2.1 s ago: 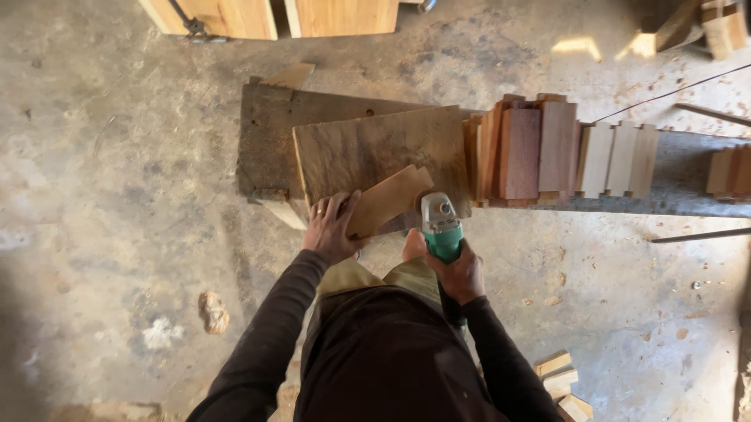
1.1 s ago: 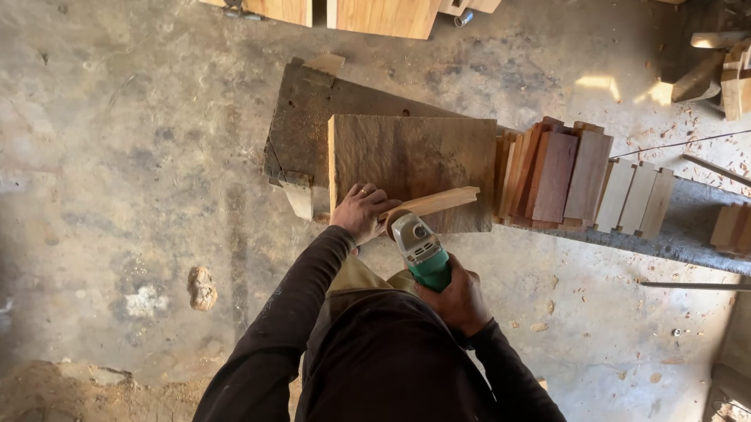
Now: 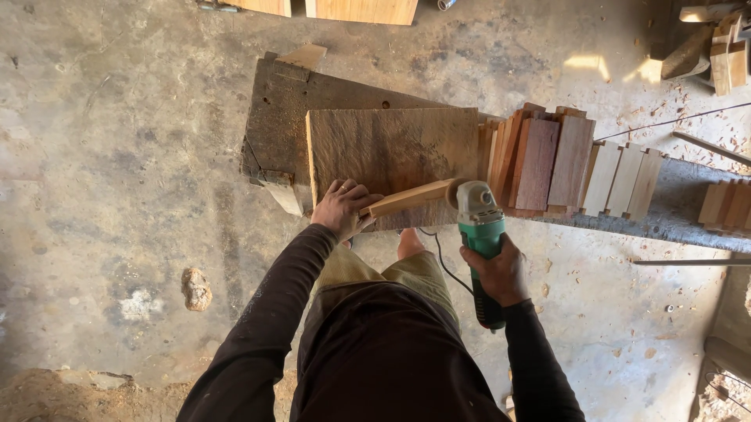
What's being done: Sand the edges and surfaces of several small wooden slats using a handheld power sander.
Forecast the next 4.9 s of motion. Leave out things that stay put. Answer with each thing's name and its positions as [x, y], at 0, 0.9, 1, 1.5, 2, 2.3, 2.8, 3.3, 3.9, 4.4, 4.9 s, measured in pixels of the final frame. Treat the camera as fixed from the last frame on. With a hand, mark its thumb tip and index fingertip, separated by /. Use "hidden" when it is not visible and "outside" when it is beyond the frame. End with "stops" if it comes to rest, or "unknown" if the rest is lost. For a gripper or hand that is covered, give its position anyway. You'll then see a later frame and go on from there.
green handheld power sander: [481, 225] [441, 239] [453, 234] [470, 231] [419, 244] [470, 230] [489, 234] [464, 246] [412, 242] [448, 237] [489, 235]
light tan wooden slat: [408, 198] [410, 198] [410, 198] [407, 199] [407, 198] [407, 199] [399, 180] [413, 193] stops
left hand: [375, 215]/[380, 196] [377, 215]/[380, 196] [376, 214]/[381, 196] [373, 216]/[379, 197] [373, 215]/[377, 197] [372, 215]/[376, 197] [376, 223]/[373, 168] [379, 210]/[374, 194] stops
right hand: [464, 249]/[479, 237] [433, 268]/[445, 244] [444, 264]/[457, 241] [454, 260]/[469, 242] [415, 272]/[426, 242] [457, 259]/[473, 242] [471, 261]/[486, 249] [448, 277]/[463, 257] [403, 274]/[421, 242] [436, 268]/[452, 246] [470, 262]/[489, 249]

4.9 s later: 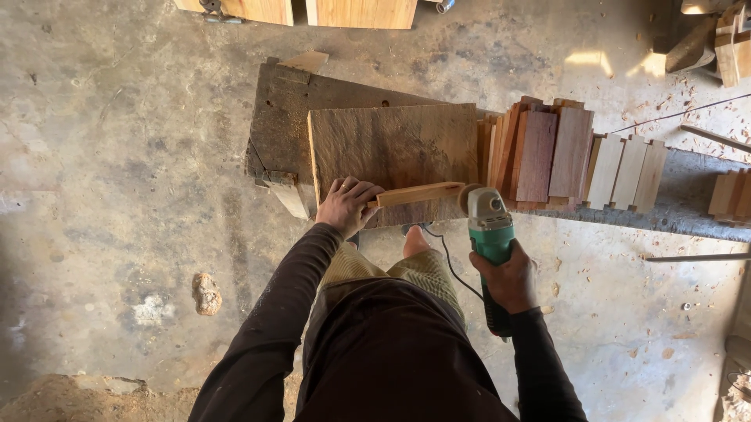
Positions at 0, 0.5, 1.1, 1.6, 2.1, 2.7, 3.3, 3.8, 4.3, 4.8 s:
green handheld power sander: [490, 229] [409, 231] [483, 219] [429, 234] [457, 224] [522, 254] [606, 307] [577, 339] [621, 306] [596, 270]
light tan wooden slat: [415, 195] [418, 192] [414, 192] [417, 192] [418, 190] [427, 184] [604, 181] [555, 146] [616, 160] [616, 160]
orange-brown wooden slat: [570, 154] [570, 154] [570, 154] [570, 154] [570, 154] [570, 154] [570, 154] [570, 154] [589, 124] [600, 139]
left hand: [378, 208]/[380, 190] [375, 205]/[379, 189] [378, 206]/[379, 188] [378, 206]/[378, 187] [379, 204]/[379, 186] [402, 196]/[399, 180] [599, 208]/[583, 200] [550, 167]/[531, 147] [559, 146]/[553, 100] [556, 161]/[540, 103]
right hand: [473, 256]/[492, 243] [402, 262]/[416, 233] [471, 248]/[488, 235] [421, 265]/[435, 241] [446, 254]/[460, 234] [505, 279]/[519, 266] [589, 319]/[590, 318] [562, 351]/[566, 344] [605, 321]/[604, 316] [581, 289]/[581, 281]

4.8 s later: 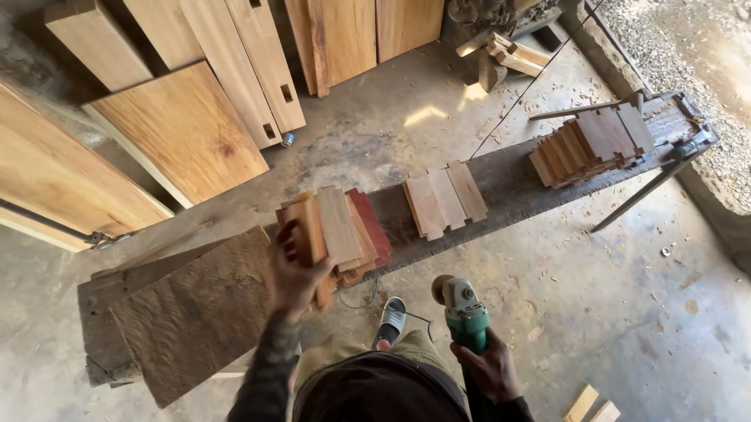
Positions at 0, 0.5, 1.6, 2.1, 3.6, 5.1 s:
green handheld power sander: [466, 316] [361, 357] [296, 334] [267, 352] [272, 314] [274, 355]
orange-brown wooden slat: [310, 246] [239, 323] [210, 317] [210, 324] [200, 331] [214, 324]
left hand: [331, 259]/[300, 221] [264, 341]/[251, 293] [237, 356]/[212, 321] stops
right hand: [456, 345]/[461, 334] [355, 396]/[370, 364] [287, 371]/[302, 346] [262, 385]/[279, 351] [264, 346]/[280, 323] [268, 388]/[285, 357]

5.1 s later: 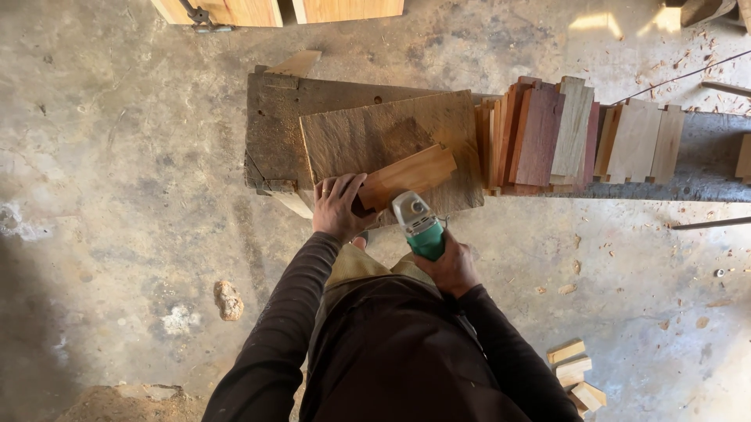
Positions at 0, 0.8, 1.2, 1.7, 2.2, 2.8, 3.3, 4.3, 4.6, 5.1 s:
green handheld power sander: [421, 229] [422, 217] [470, 231] [474, 237] [429, 230] [433, 215] [444, 201] [463, 215] [484, 230] [409, 254]
orange-brown wooden slat: [405, 179] [404, 177] [408, 193] [402, 193] [392, 195] [392, 196] [392, 199] [394, 197] [399, 206] [408, 201]
left hand: [377, 214]/[363, 175] [379, 214]/[361, 176] [394, 246]/[397, 220] [379, 220]/[376, 174] [376, 228]/[362, 187] [374, 231]/[365, 188] [373, 235]/[364, 190] [376, 233]/[363, 187] [367, 233]/[366, 203] [371, 222]/[373, 203]
right hand: [413, 256]/[429, 234] [413, 245]/[429, 224] [453, 260]/[473, 241] [457, 264]/[473, 247] [421, 254]/[438, 233] [421, 241]/[438, 227] [428, 227]/[445, 213] [447, 242]/[466, 230] [464, 257]/[484, 242] [404, 284]/[417, 250]

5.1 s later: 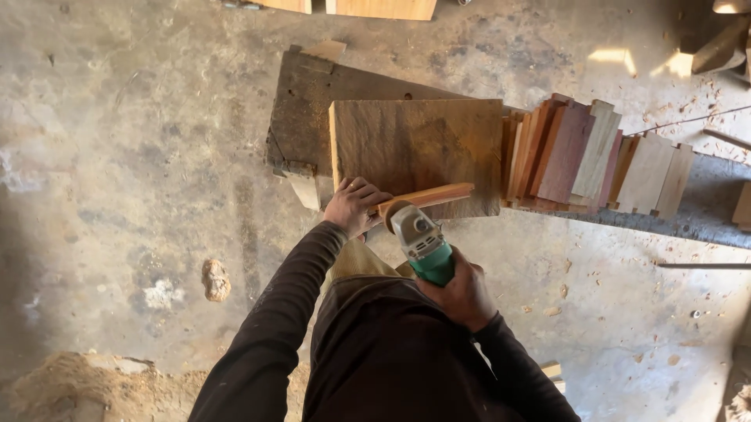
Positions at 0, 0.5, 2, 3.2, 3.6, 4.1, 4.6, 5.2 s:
green handheld power sander: [425, 249] [425, 242] [432, 233] [421, 236] [407, 232] [454, 220] [477, 214] [423, 227]
orange-brown wooden slat: [424, 198] [422, 196] [415, 200] [407, 189] stops
left hand: [385, 215]/[389, 196] [384, 213]/[388, 194] [377, 213]/[383, 195] [375, 204]/[370, 187] stops
right hand: [417, 277]/[433, 246] [416, 272]/[431, 243] [426, 266]/[442, 236] [412, 270]/[429, 240] [401, 266]/[416, 234] [443, 251]/[460, 228] [462, 245]/[481, 227] [420, 259]/[433, 225]

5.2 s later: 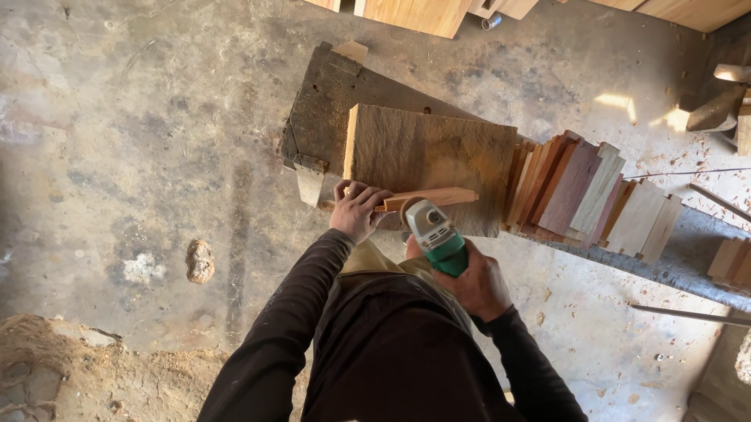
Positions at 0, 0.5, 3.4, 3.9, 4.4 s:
green handheld power sander: [439, 240] [509, 237] hidden hidden [631, 295]
orange-brown wooden slat: [427, 198] [421, 201] [604, 185] [624, 196] [624, 196]
dark red wooden slat: [569, 189] [569, 189] [569, 189] [569, 189] [536, 192]
left hand: [386, 212]/[389, 193] [383, 214]/[386, 195] [595, 230]/[614, 207] [625, 194]/[627, 156] [508, 203]/[491, 185]
right hand: [433, 271]/[449, 240] [492, 263]/[514, 250] unknown

